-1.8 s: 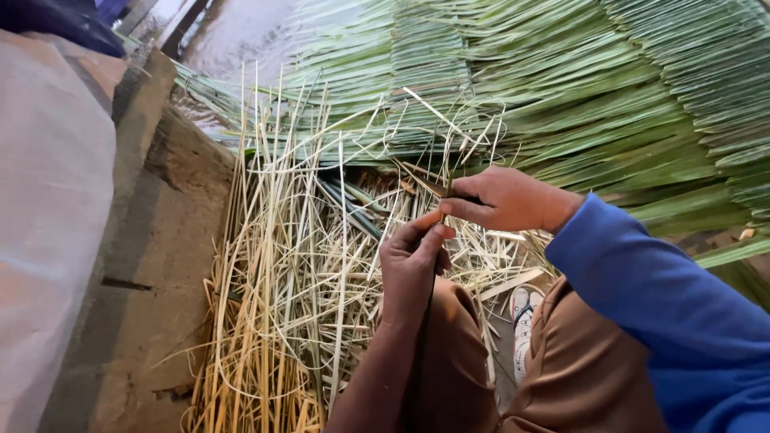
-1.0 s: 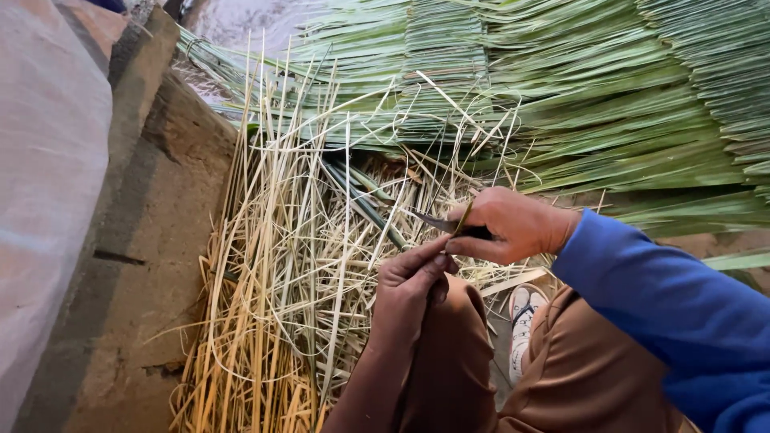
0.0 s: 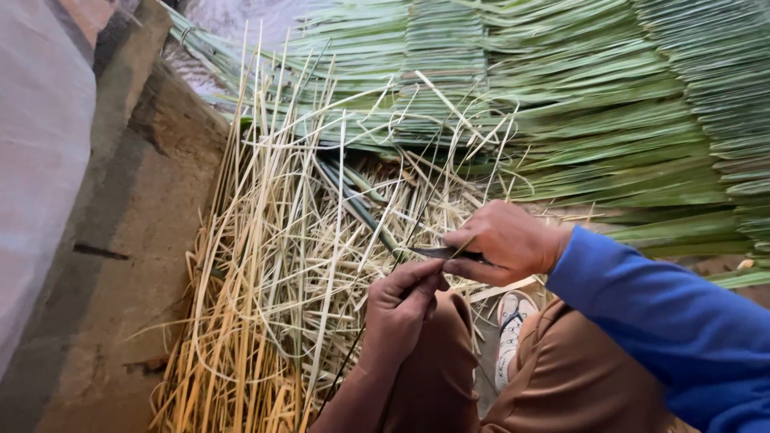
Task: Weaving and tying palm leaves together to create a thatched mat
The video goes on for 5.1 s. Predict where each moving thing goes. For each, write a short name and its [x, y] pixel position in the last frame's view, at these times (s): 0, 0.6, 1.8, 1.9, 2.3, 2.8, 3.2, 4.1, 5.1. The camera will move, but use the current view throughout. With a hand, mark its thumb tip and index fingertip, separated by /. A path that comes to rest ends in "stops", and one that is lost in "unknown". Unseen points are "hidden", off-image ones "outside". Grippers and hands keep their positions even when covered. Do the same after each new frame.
small knife: [448, 253] [448, 256] [443, 254] [444, 252] [443, 253] [468, 199] [431, 269] stops
thin green plant strip: [443, 266] [441, 269] [441, 266] [441, 266] [440, 267] [408, 249] [393, 244] [371, 250] [390, 242]
left hand: [435, 283]/[442, 265] [436, 286]/[447, 268] [437, 282]/[446, 266] [436, 282]/[446, 265] [436, 281]/[443, 263] [406, 262]/[410, 236] [386, 249]/[390, 230] [368, 252]/[372, 231] [382, 255]/[385, 235]
right hand: [448, 265]/[467, 255] [447, 268]/[468, 256] [447, 266]/[463, 252] [446, 264]/[461, 251] [446, 263]/[466, 252] [460, 239]/[489, 221] [459, 226]/[467, 217] [460, 337]/[405, 279] [401, 242]/[392, 229]

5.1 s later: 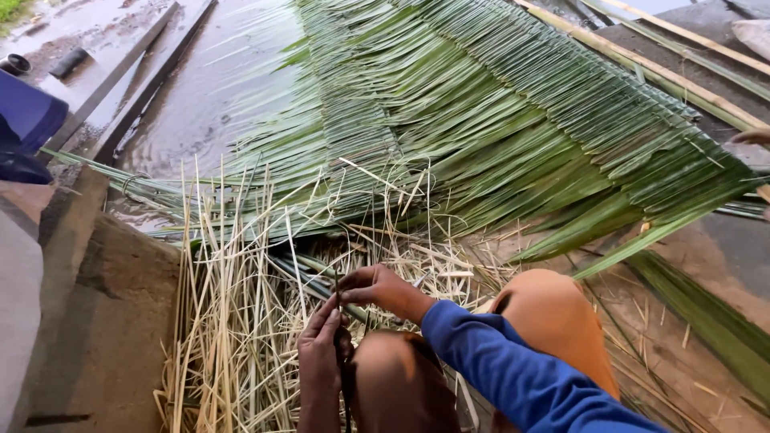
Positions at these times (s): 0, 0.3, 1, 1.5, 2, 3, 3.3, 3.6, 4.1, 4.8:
thin green plant strip: [338, 301] [339, 298] [339, 283] [340, 284] [340, 286] [344, 300] [338, 303] stops
left hand: [335, 315]/[334, 296] [338, 314]/[338, 295] [333, 299]/[334, 282] [330, 294]/[333, 280] [327, 290]/[334, 279] [307, 272]/[326, 296] [296, 272]/[319, 293] [297, 270]/[320, 290] [293, 272]/[315, 289] [306, 272]/[315, 294]
right hand: [345, 298]/[336, 289] [344, 290]/[335, 279] [341, 275]/[344, 263] [350, 276]/[357, 266] [351, 290]/[357, 281] [350, 307]/[357, 295] [361, 296]/[368, 287] [339, 290]/[340, 278] [333, 316]/[338, 306] [332, 328]/[335, 317]

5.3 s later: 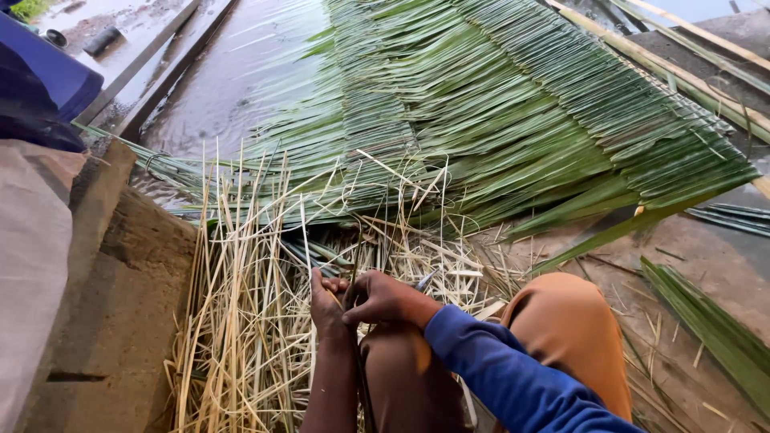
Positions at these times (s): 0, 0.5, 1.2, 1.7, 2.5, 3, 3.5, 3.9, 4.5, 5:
left hand: [311, 270]/[324, 287] [327, 258]/[352, 276] [317, 277]/[331, 293] [314, 263]/[332, 286] [306, 269]/[326, 286] [324, 267]/[335, 286] [310, 279]/[327, 291] [307, 282]/[324, 293] [329, 263]/[344, 283] [313, 275]/[330, 290]

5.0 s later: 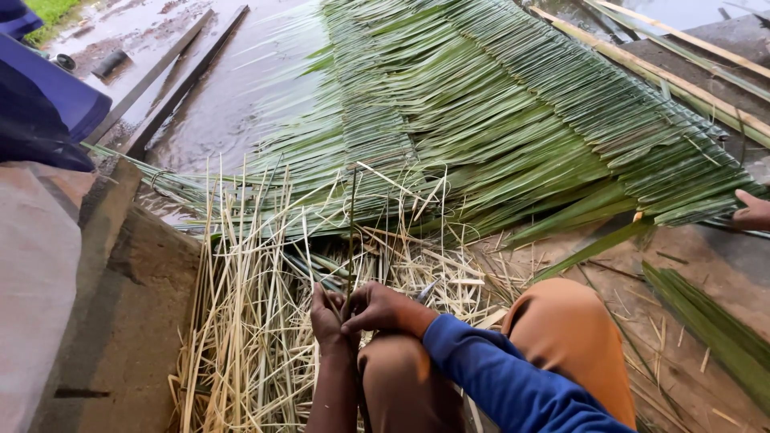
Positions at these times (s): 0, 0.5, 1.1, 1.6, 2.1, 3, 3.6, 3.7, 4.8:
left hand: [309, 285]/[326, 299] [296, 289]/[315, 299] [314, 281]/[328, 299] [304, 290]/[321, 302] [327, 274]/[340, 291] [300, 292]/[315, 303] [315, 272]/[329, 292] [324, 274]/[339, 294] [318, 272]/[335, 291]

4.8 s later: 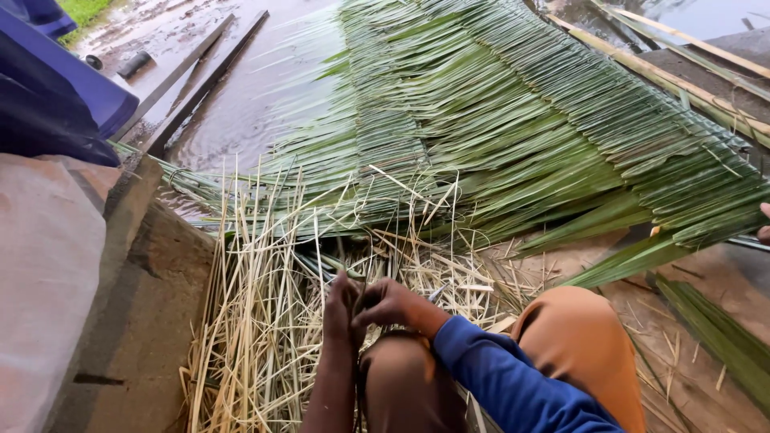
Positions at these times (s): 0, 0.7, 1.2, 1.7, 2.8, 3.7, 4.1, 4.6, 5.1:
left hand: [335, 271]/[351, 290] [321, 284]/[335, 298] [333, 271]/[343, 290] [331, 286]/[340, 295] [344, 281]/[354, 295] [320, 281]/[334, 296] [339, 269]/[347, 289] [340, 274]/[349, 287] [329, 274]/[340, 289]

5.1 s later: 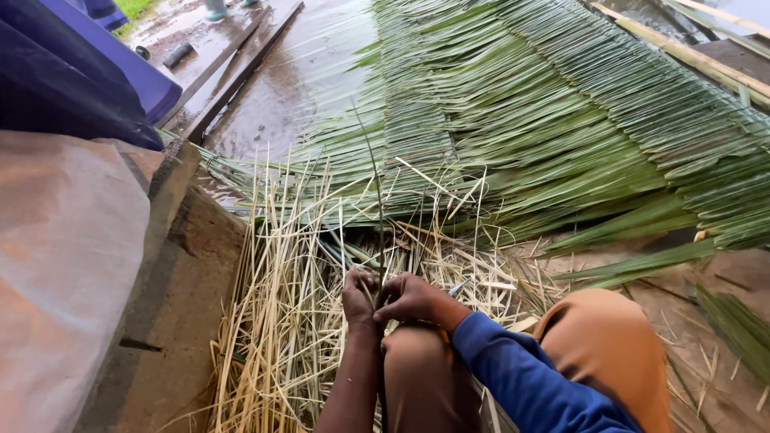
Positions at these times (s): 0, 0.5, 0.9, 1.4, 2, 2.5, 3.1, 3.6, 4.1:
thin green plant strip: [379, 300] [381, 288] [379, 291] [378, 298] [382, 285] [382, 288] [388, 276] [382, 288] [381, 284]
left hand: [352, 265]/[362, 280] [364, 262]/[372, 281] [359, 265]/[368, 279] [350, 267]/[363, 282] [365, 256]/[375, 278] [359, 253]/[371, 269] [372, 250]/[380, 267] [355, 252]/[366, 267] [367, 247]/[374, 267]
right hand: [375, 322]/[377, 310] [374, 304]/[381, 296] [371, 309]/[377, 299] [370, 316]/[376, 306] [376, 307]/[380, 297] [378, 310]/[382, 300] [379, 300]/[385, 292] [377, 308]/[382, 299] [377, 308]/[383, 300]

